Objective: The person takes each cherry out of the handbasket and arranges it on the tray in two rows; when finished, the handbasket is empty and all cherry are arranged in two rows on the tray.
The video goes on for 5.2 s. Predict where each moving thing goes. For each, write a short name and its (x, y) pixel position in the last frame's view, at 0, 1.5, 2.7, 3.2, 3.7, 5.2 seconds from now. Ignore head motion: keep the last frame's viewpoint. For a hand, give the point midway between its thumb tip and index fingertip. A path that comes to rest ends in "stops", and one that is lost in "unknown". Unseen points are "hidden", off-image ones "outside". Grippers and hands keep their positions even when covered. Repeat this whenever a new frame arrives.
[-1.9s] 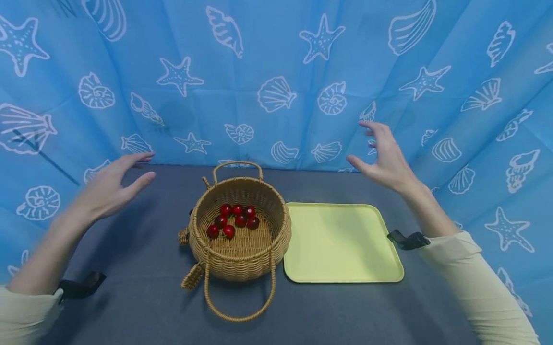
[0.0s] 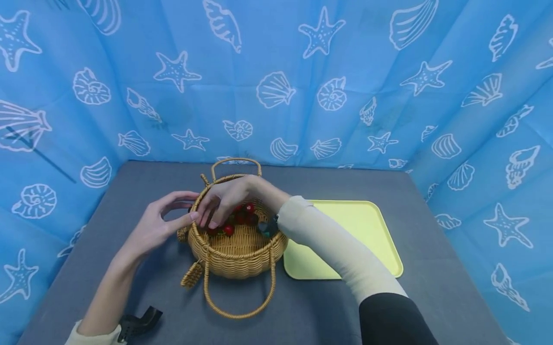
red cherry: hidden (208, 232) (218, 209) (260, 176) (295, 179) (292, 205)
right hand: (209, 224) (213, 232) (224, 209) (266, 178) (303, 181) (298, 207)

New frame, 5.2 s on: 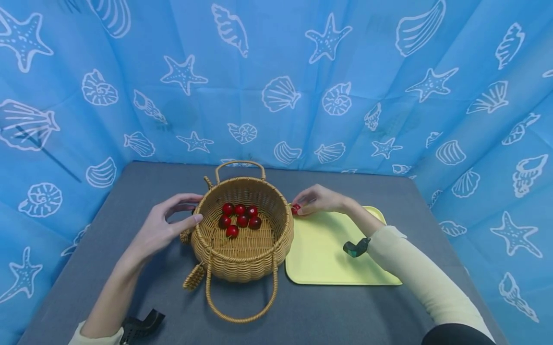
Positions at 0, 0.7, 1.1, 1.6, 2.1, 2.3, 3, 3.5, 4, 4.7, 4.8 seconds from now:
right hand: (301, 210) (301, 210) (301, 208) (304, 191) (285, 167) (271, 165) (223, 183) (224, 204) (224, 223) stops

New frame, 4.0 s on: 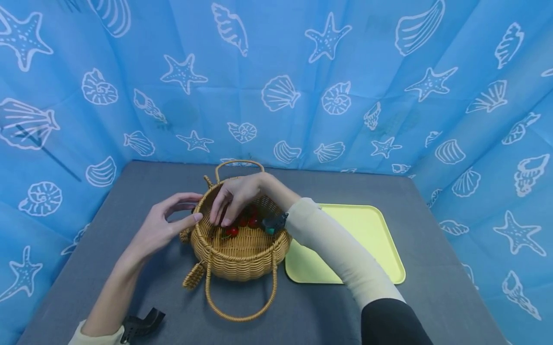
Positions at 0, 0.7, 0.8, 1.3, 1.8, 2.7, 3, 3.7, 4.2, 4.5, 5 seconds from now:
red cherry: (224, 220) (223, 219) (223, 220) (219, 223) (222, 226) (237, 193) (267, 177) (311, 180) (316, 198) (315, 205) (312, 207)
right hand: (224, 222) (226, 222) (226, 222) (224, 225) (225, 227) (242, 193) (273, 178) (317, 181) (321, 198) (320, 206) (315, 210)

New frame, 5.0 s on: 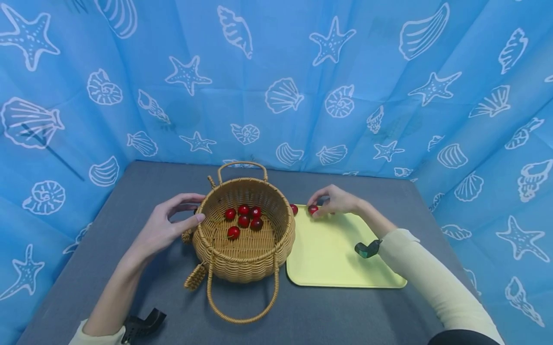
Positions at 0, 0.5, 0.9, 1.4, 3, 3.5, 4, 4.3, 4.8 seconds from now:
right hand: (317, 212) (316, 212) (309, 207) (298, 209) (307, 208) (306, 191) (320, 212) (321, 215) (324, 214)

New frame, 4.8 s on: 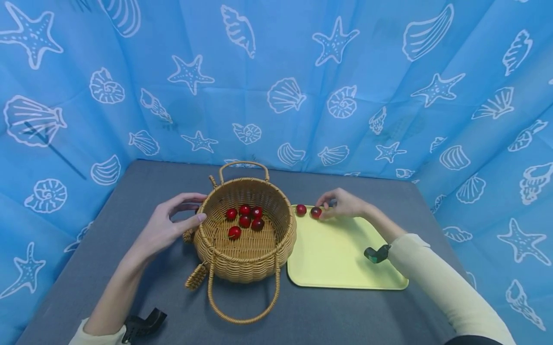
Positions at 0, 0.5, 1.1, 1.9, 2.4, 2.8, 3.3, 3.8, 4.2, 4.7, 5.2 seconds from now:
red cherry: (234, 233) (234, 233) (234, 233) (234, 233) (234, 233) (234, 233) (231, 236) (235, 250) (232, 249) (225, 244) (223, 231)
right hand: (325, 214) (323, 205) (303, 179) (238, 186) (228, 218) (230, 232) (237, 236) (237, 244) (239, 252) (233, 248) (229, 236)

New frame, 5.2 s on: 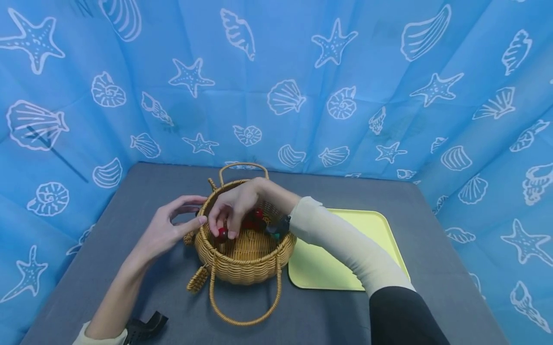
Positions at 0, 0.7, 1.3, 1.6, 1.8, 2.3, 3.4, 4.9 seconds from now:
red cherry: (223, 233) (256, 192) (311, 180) (327, 191) (333, 196) (342, 208) (341, 216) (339, 214)
right hand: (230, 238) (263, 196) (316, 183) (333, 193) (340, 197) (347, 210) (347, 217) (346, 197)

